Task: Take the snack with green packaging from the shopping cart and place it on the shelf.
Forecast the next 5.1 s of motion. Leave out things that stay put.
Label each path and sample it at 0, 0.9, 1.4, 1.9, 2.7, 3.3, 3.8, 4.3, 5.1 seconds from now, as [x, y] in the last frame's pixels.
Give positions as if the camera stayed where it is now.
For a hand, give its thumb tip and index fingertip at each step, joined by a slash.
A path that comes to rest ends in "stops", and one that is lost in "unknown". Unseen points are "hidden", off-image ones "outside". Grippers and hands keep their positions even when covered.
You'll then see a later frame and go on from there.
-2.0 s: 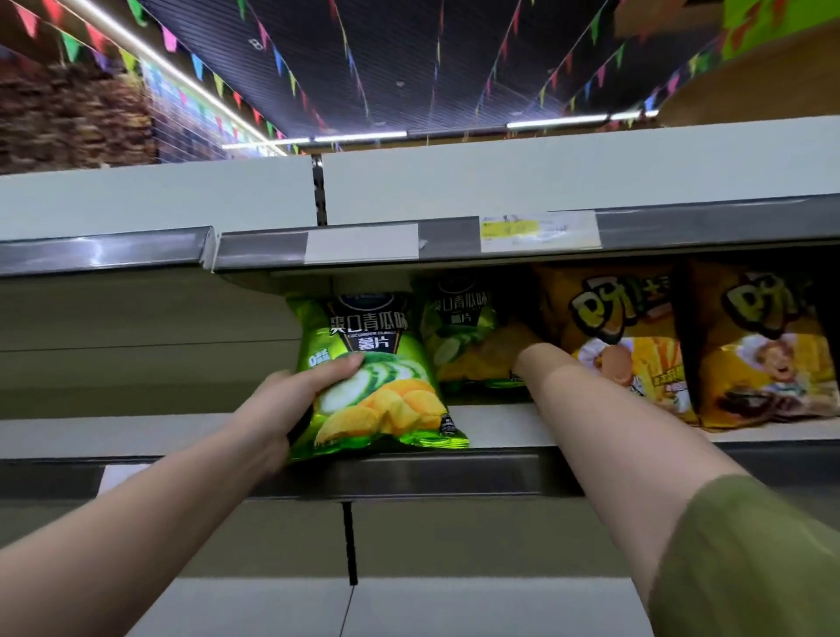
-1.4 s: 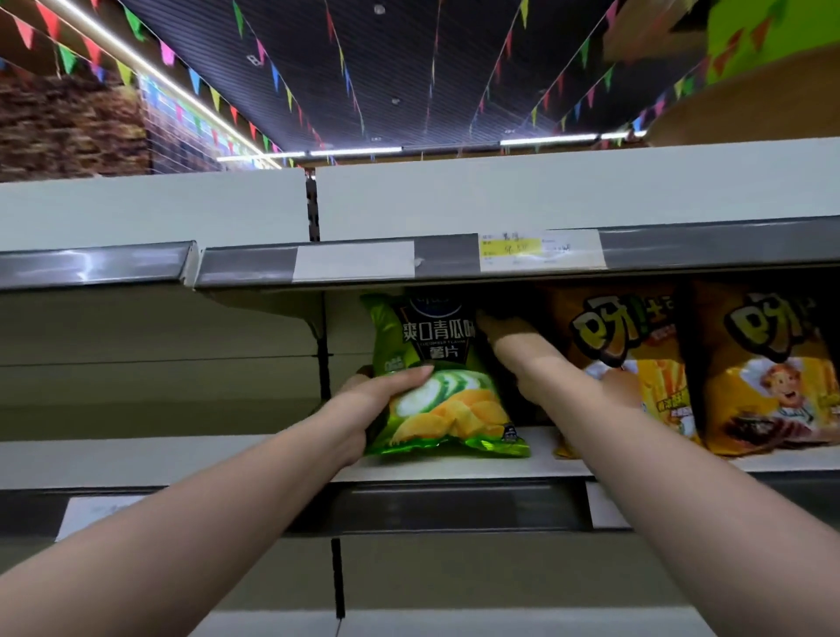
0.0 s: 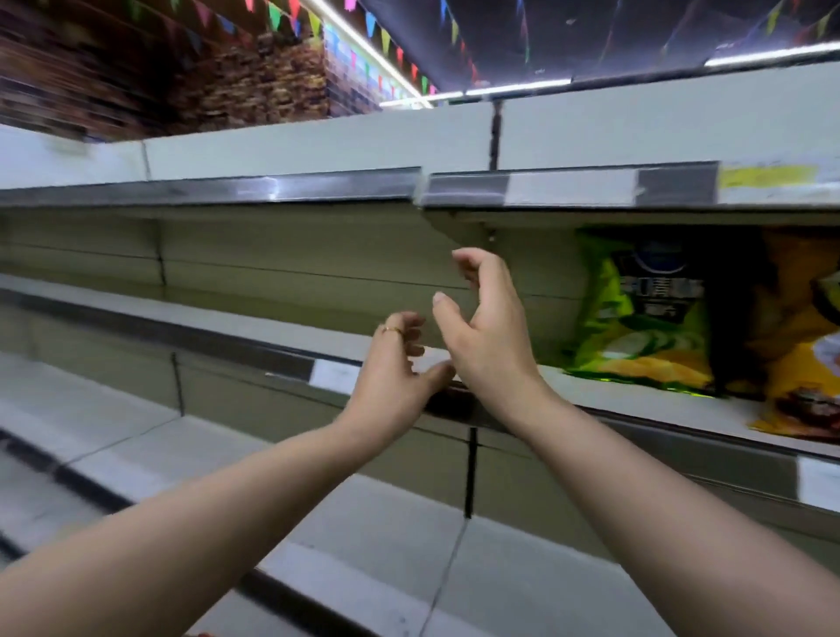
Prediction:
left hand: [455, 357]/[424, 318] outside outside outside outside outside outside outside outside
right hand: [437, 294]/[447, 252] outside outside outside outside outside outside outside outside/[44, 542]

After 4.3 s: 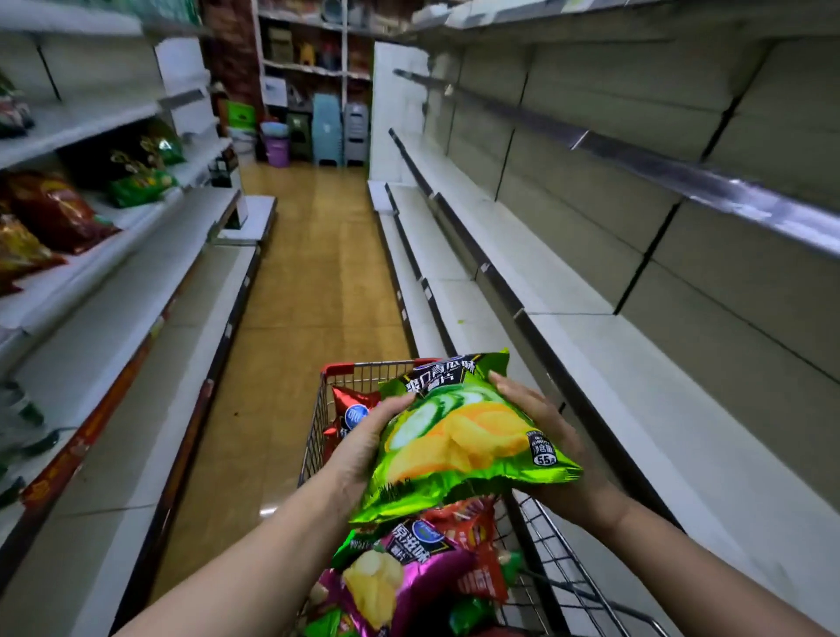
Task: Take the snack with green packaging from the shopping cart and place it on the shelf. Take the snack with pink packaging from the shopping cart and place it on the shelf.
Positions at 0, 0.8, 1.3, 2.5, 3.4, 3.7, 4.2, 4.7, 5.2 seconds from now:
light green cucumber chip bag: [459, 440] outside hidden hidden hidden hidden hidden hidden hidden
left hand: [423, 401]/[443, 418] outside unknown
right hand: [485, 439]/[491, 371] outside/[826, 618] unknown

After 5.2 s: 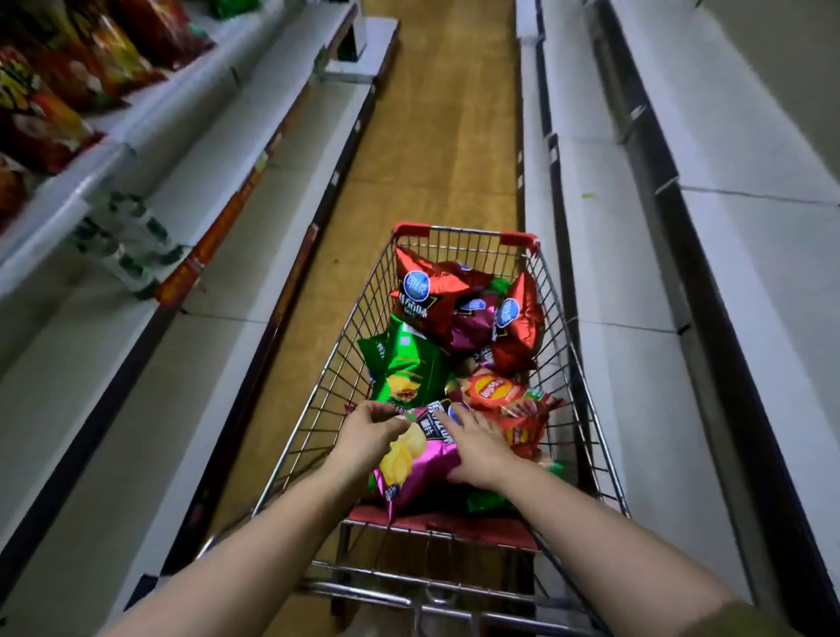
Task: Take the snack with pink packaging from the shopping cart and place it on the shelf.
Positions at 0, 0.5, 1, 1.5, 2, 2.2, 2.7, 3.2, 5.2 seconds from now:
pink original flavor chip bag: [417, 454] [410, 443] [438, 392] [417, 306] [416, 290] [496, 276] hidden hidden hidden
left hand: [407, 423]/[397, 413] [381, 427]/[372, 416] [431, 361]/[425, 370] [424, 340]/[428, 317] [409, 358]/[428, 299] [435, 397]/[473, 294] unknown
right hand: [447, 474]/[437, 406] [460, 438]/[431, 399] [498, 377]/[460, 333] [460, 309]/[493, 273] [443, 314]/[489, 271] [535, 314]/[591, 261] unknown

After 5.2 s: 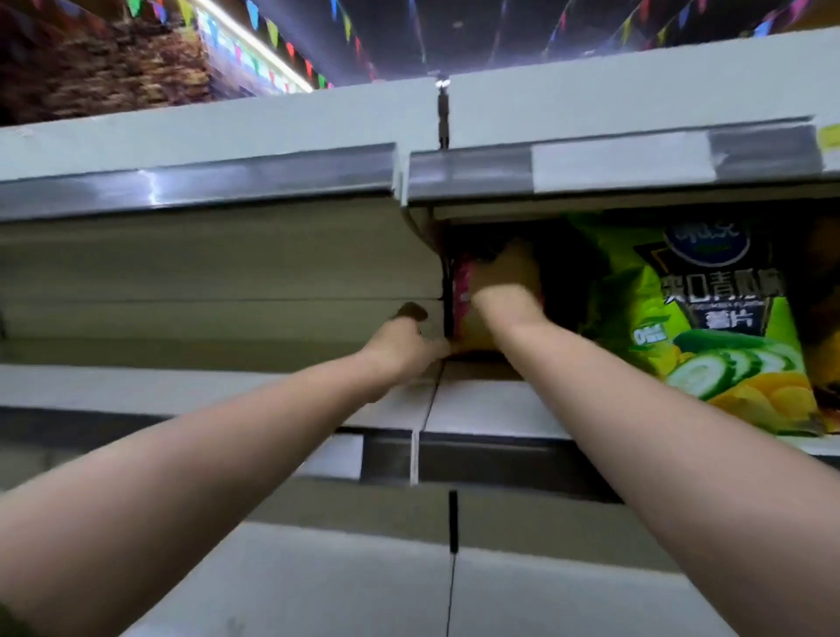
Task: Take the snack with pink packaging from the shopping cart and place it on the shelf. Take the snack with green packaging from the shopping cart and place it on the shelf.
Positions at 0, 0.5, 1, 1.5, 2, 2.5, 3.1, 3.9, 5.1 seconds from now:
left hand: [456, 337]/[426, 312] [90, 525]/[29, 506] outside unknown
right hand: [481, 259]/[509, 251] [95, 462]/[89, 425] outside outside outside outside outside outside outside

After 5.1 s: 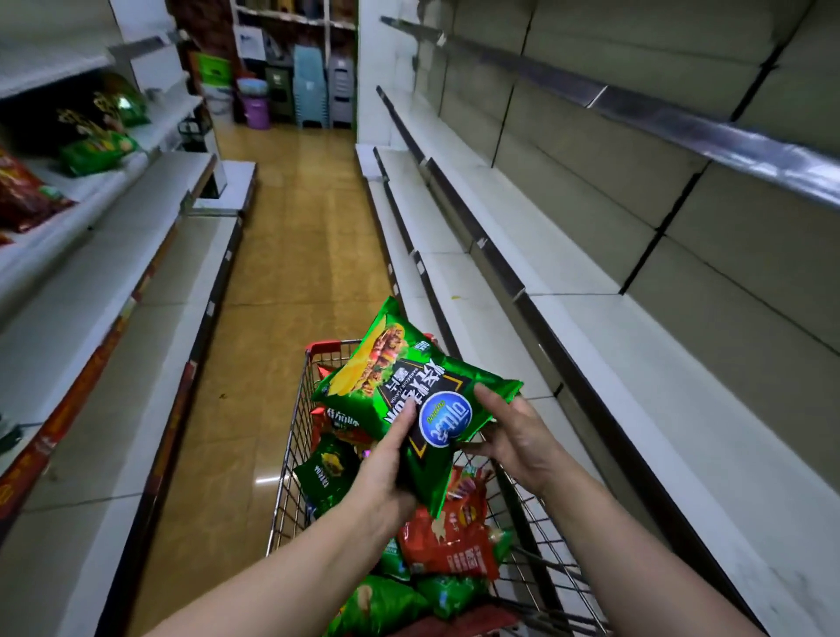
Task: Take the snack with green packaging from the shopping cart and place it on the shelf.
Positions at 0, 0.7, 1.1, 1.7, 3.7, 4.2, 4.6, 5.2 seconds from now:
dark green barbecue chip bag: [413, 394] [563, 429] [728, 554] hidden hidden hidden hidden hidden
left hand: [423, 402]/[444, 414] [497, 443]/[437, 300] [615, 627]/[590, 529] unknown
right hand: [467, 390]/[452, 383] [599, 404]/[580, 368] [776, 450]/[752, 380] unknown

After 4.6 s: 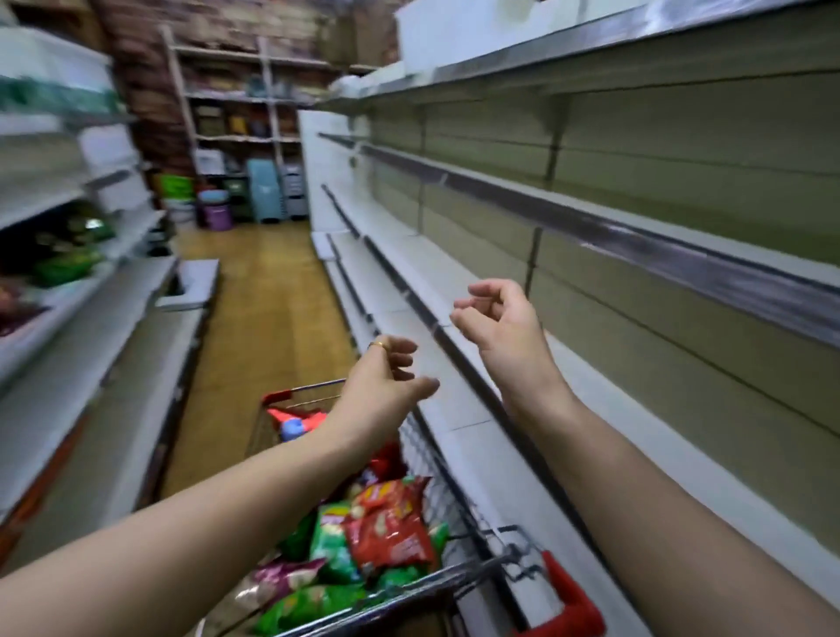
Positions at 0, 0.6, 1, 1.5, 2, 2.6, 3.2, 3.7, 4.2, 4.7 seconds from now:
dark green barbecue chip bag: [297, 539] [297, 539] [297, 539] [287, 516] [304, 518] [337, 457] [392, 470] [355, 440] [366, 393] [494, 334]
left hand: [437, 379]/[419, 349] [287, 420]/[277, 408] [295, 469]/[282, 465] [287, 515]/[275, 512] [288, 522]/[276, 520] [298, 451]/[322, 471] [336, 487]/[314, 395] [331, 472]/[318, 432] [355, 410]/[329, 404] [465, 349]/[456, 340]
right hand: [452, 313]/[463, 289] [319, 391]/[324, 381] [336, 455]/[343, 447] [265, 518]/[287, 478] [294, 508]/[302, 481] [342, 443]/[338, 419] [387, 435]/[368, 431] [379, 358]/[366, 380] [348, 391]/[379, 364] [494, 328]/[518, 299]

